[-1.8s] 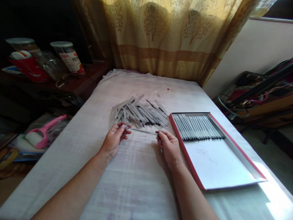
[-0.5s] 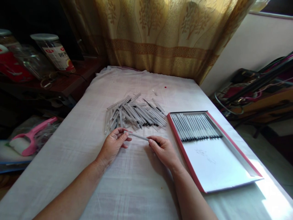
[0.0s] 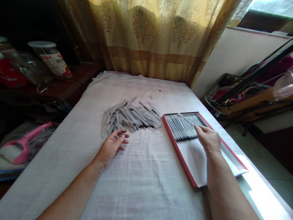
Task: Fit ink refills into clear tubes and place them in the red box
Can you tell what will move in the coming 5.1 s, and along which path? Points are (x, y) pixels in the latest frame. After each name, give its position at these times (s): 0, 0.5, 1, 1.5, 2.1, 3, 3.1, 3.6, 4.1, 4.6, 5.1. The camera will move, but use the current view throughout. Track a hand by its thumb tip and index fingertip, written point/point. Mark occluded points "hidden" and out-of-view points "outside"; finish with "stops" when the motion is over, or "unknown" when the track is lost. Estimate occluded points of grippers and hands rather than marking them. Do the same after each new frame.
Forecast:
clear pen tube: hidden hidden hidden hidden hidden (126, 130) (125, 130) (127, 131) (127, 133) (134, 139) (136, 141)
black ink refill: hidden hidden hidden hidden hidden (133, 120) (136, 122) (157, 126) (155, 128) (137, 138) hidden
left hand: (127, 135)/(126, 132) (128, 136)/(127, 134) (128, 137)/(127, 134) (125, 135)/(125, 137) (114, 131)/(115, 130) (119, 135)/(120, 132) (118, 135)/(120, 131) (121, 136)/(122, 132) (121, 137)/(123, 133) (128, 142)/(130, 139) (129, 144)/(132, 141)
right hand: (195, 126)/(194, 127) (188, 129)/(188, 129) (186, 127)/(186, 126) (153, 130)/(151, 129) (137, 122)/(137, 123) (138, 125)/(137, 125) (142, 124)/(141, 124) (171, 123)/(171, 123) (171, 124)/(171, 124) (147, 135)/(146, 135) (146, 140)/(146, 144)

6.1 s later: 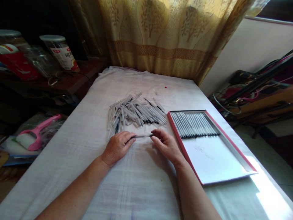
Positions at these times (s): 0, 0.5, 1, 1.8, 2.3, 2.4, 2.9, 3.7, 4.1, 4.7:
clear pen tube: (142, 136) (144, 135) (143, 135) (142, 135) (146, 133) (147, 133) (147, 130) (145, 134) (146, 139) (151, 130)
left hand: (135, 139)/(137, 136) (134, 137)/(135, 135) (133, 137)/(135, 135) (133, 137)/(134, 135) (130, 125)/(131, 123) (130, 124)/(130, 123) (132, 132)/(132, 129) (133, 135)/(135, 133) (137, 139)/(138, 138) (134, 134)/(135, 127)
right hand: (152, 137)/(150, 136) (156, 133)/(155, 138) (155, 135)/(154, 134) (155, 134)/(153, 133) (157, 134)/(156, 134) (158, 133)/(157, 132) (161, 132)/(159, 131) (157, 137)/(153, 135) (153, 141)/(150, 141) (162, 132)/(158, 131)

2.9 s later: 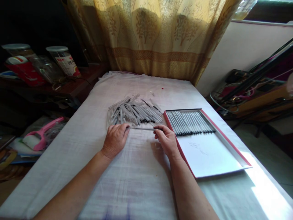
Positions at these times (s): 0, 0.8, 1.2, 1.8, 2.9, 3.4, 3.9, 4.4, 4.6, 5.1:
clear pen tube: (143, 128) (141, 132) (141, 137) (146, 128) (186, 120) hidden hidden hidden hidden hidden
clear pen tube: hidden hidden hidden hidden hidden hidden (145, 112) (137, 132) (136, 131) (135, 130)
left hand: (128, 130)/(129, 128) (129, 133)/(132, 131) (133, 137)/(134, 136) (130, 133)/(131, 126) (130, 135)/(134, 131) (131, 135)/(134, 132) (130, 135)/(134, 132) (130, 134)/(132, 132) stops
right hand: (156, 129)/(154, 129) (151, 134)/(149, 133) (148, 138)/(146, 138) (156, 129)/(153, 128) (189, 124)/(188, 123) (156, 116)/(154, 117) (150, 115)/(149, 116) (148, 131)/(145, 130) (155, 126)/(155, 123) (158, 125)/(159, 126)

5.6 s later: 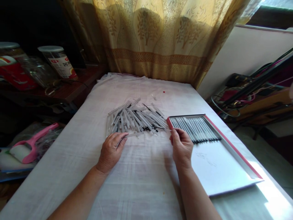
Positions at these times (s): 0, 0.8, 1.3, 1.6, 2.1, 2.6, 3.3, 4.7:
clear pen tube: (134, 134) (135, 136) (140, 141) (140, 139) (139, 139) (142, 141) (143, 142) (143, 143)
black ink refill: (160, 128) (157, 134) (142, 140) hidden hidden hidden hidden hidden
left hand: (126, 138)/(129, 134) (128, 140)/(130, 136) (135, 146)/(135, 143) (133, 144)/(134, 141) (133, 144)/(134, 141) (133, 145)/(135, 143) stops
right hand: (173, 130)/(172, 130) (174, 129)/(172, 131) (152, 138)/(148, 134) (159, 133)/(155, 127) (159, 132)/(157, 129) (154, 140)/(153, 137) (155, 142)/(151, 138) (154, 144)/(152, 144)

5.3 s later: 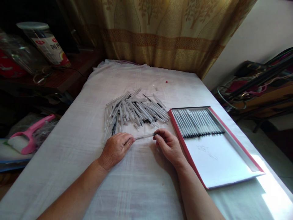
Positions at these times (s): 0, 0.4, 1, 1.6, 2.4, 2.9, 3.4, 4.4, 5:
clear pen tube: (143, 137) (144, 137) (142, 136) (144, 135) (152, 129) (152, 131) (147, 135) (144, 142) (188, 113)
left hand: (135, 140)/(134, 140) (135, 140)/(134, 141) (134, 139)/(132, 137) (133, 139)/(135, 138) (131, 128)/(137, 125) (132, 134)/(133, 130) (131, 138)/(133, 135) (135, 144)/(137, 142) (132, 140)/(132, 128)
right hand: (156, 136)/(154, 134) (156, 135)/(154, 134) (156, 134)/(155, 133) (157, 134)/(156, 132) (163, 129)/(161, 130) (164, 130)/(163, 131) (160, 133)/(160, 135) (153, 142)/(149, 142) (195, 121)/(191, 119)

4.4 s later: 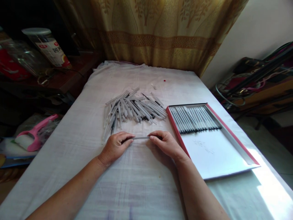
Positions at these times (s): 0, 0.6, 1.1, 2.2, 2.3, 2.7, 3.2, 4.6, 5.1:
clear pen tube: (141, 137) (184, 109) (193, 116) hidden hidden hidden hidden hidden hidden
clear pen tube: hidden hidden hidden (154, 112) (154, 113) (145, 125) (136, 127) (136, 127) (137, 131)
black ink refill: hidden hidden hidden hidden hidden hidden hidden (161, 124) (139, 130)
left hand: (133, 140)/(135, 138) (130, 136)/(130, 125) (130, 136)/(133, 129) (130, 137)/(134, 131) (130, 138)/(134, 132) (129, 135)/(129, 123) (126, 134)/(129, 130) (125, 133)/(129, 129) (129, 137)/(133, 132)
right hand: (150, 137)/(147, 138) (190, 117)/(187, 115) (197, 120)/(195, 119) (161, 118)/(161, 119) (162, 118)/(162, 119) (156, 129)/(155, 128) (156, 124)/(156, 123) (185, 119)/(183, 121) (151, 127)/(147, 124)

